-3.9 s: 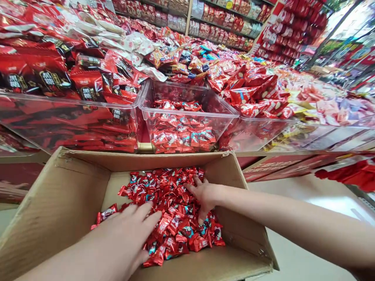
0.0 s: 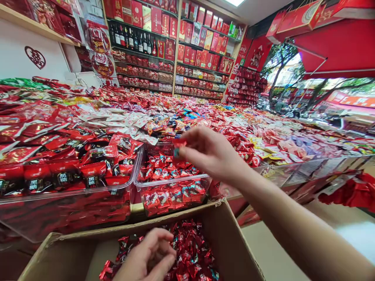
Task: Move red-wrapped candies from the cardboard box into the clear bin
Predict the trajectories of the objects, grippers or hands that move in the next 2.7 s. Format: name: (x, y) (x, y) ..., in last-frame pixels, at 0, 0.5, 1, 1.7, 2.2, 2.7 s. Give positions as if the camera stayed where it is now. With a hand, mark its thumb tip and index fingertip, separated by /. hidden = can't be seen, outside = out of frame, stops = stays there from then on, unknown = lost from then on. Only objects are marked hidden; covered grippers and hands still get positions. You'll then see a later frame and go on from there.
red and blue wrapped candy: hidden hidden (179, 253) (180, 249) (173, 170) hidden
right hand: (175, 159)/(175, 152) (164, 164)/(166, 161) (176, 273)/(177, 250) (188, 237)/(178, 241) (175, 165)/(171, 166) (176, 169)/(174, 174)

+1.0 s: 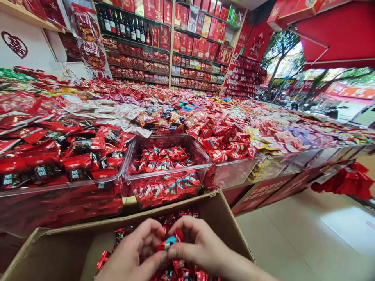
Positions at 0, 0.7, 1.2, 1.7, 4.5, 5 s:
red and blue wrapped candy: (170, 242) (171, 238) (164, 161) hidden hidden hidden
right hand: (166, 260)/(168, 239) (179, 227)/(169, 230) (166, 156)/(162, 157) (166, 160)/(164, 165) outside/(181, 276) (176, 262)/(172, 242)

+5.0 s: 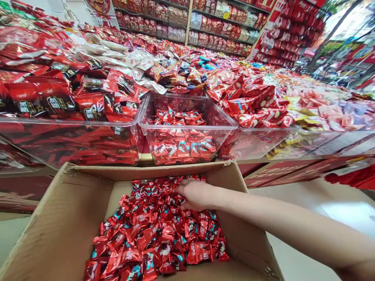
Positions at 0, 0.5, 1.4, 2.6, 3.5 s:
red and blue wrapped candy: hidden hidden hidden (168, 195) (148, 192)
right hand: (182, 210)/(179, 196) (177, 253)/(163, 229) (202, 230)/(188, 207) (180, 226)/(176, 217) (184, 203)/(189, 189)

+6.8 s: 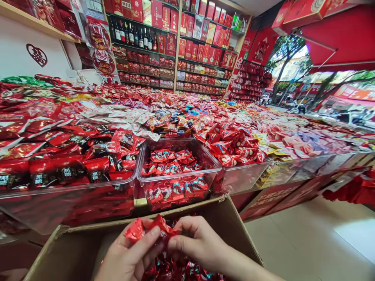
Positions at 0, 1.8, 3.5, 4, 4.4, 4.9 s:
red and blue wrapped candy: hidden (153, 227) (150, 169) hidden hidden hidden
right hand: (167, 242)/(174, 242) (168, 165)/(167, 165) (138, 167)/(155, 175) (181, 275)/(179, 261) (188, 263)/(184, 256) (173, 259)/(174, 233)

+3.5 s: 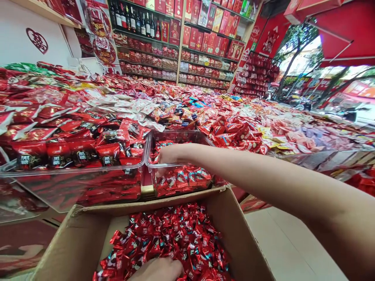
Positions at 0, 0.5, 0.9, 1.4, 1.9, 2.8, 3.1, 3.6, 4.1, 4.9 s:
red and blue wrapped candy: hidden hidden hidden (180, 222) (182, 216) (176, 221) (176, 227) (178, 229) (182, 231) (187, 225)
right hand: (145, 156)/(161, 164) (185, 254)/(183, 242) (190, 245)/(186, 239) (179, 237)/(179, 217) (188, 217)/(192, 224) (185, 223)/(185, 224) (186, 229)/(181, 218) (186, 233)/(182, 227) (185, 234)/(185, 235) (193, 213)/(188, 205)

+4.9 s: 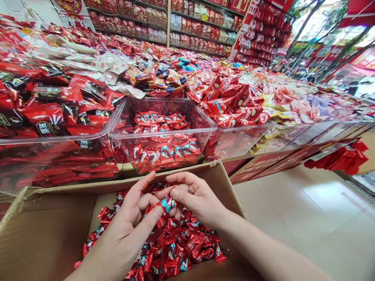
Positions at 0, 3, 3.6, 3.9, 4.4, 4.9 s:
left hand: (161, 202)/(156, 174) (130, 237)/(141, 222) (144, 185)/(142, 166) (144, 193)/(144, 174) (154, 217)/(172, 209) (142, 236)/(164, 237)
right hand: (171, 192)/(167, 182) (116, 262)/(128, 242) (159, 201)/(163, 204) (153, 208)/(157, 212) unknown

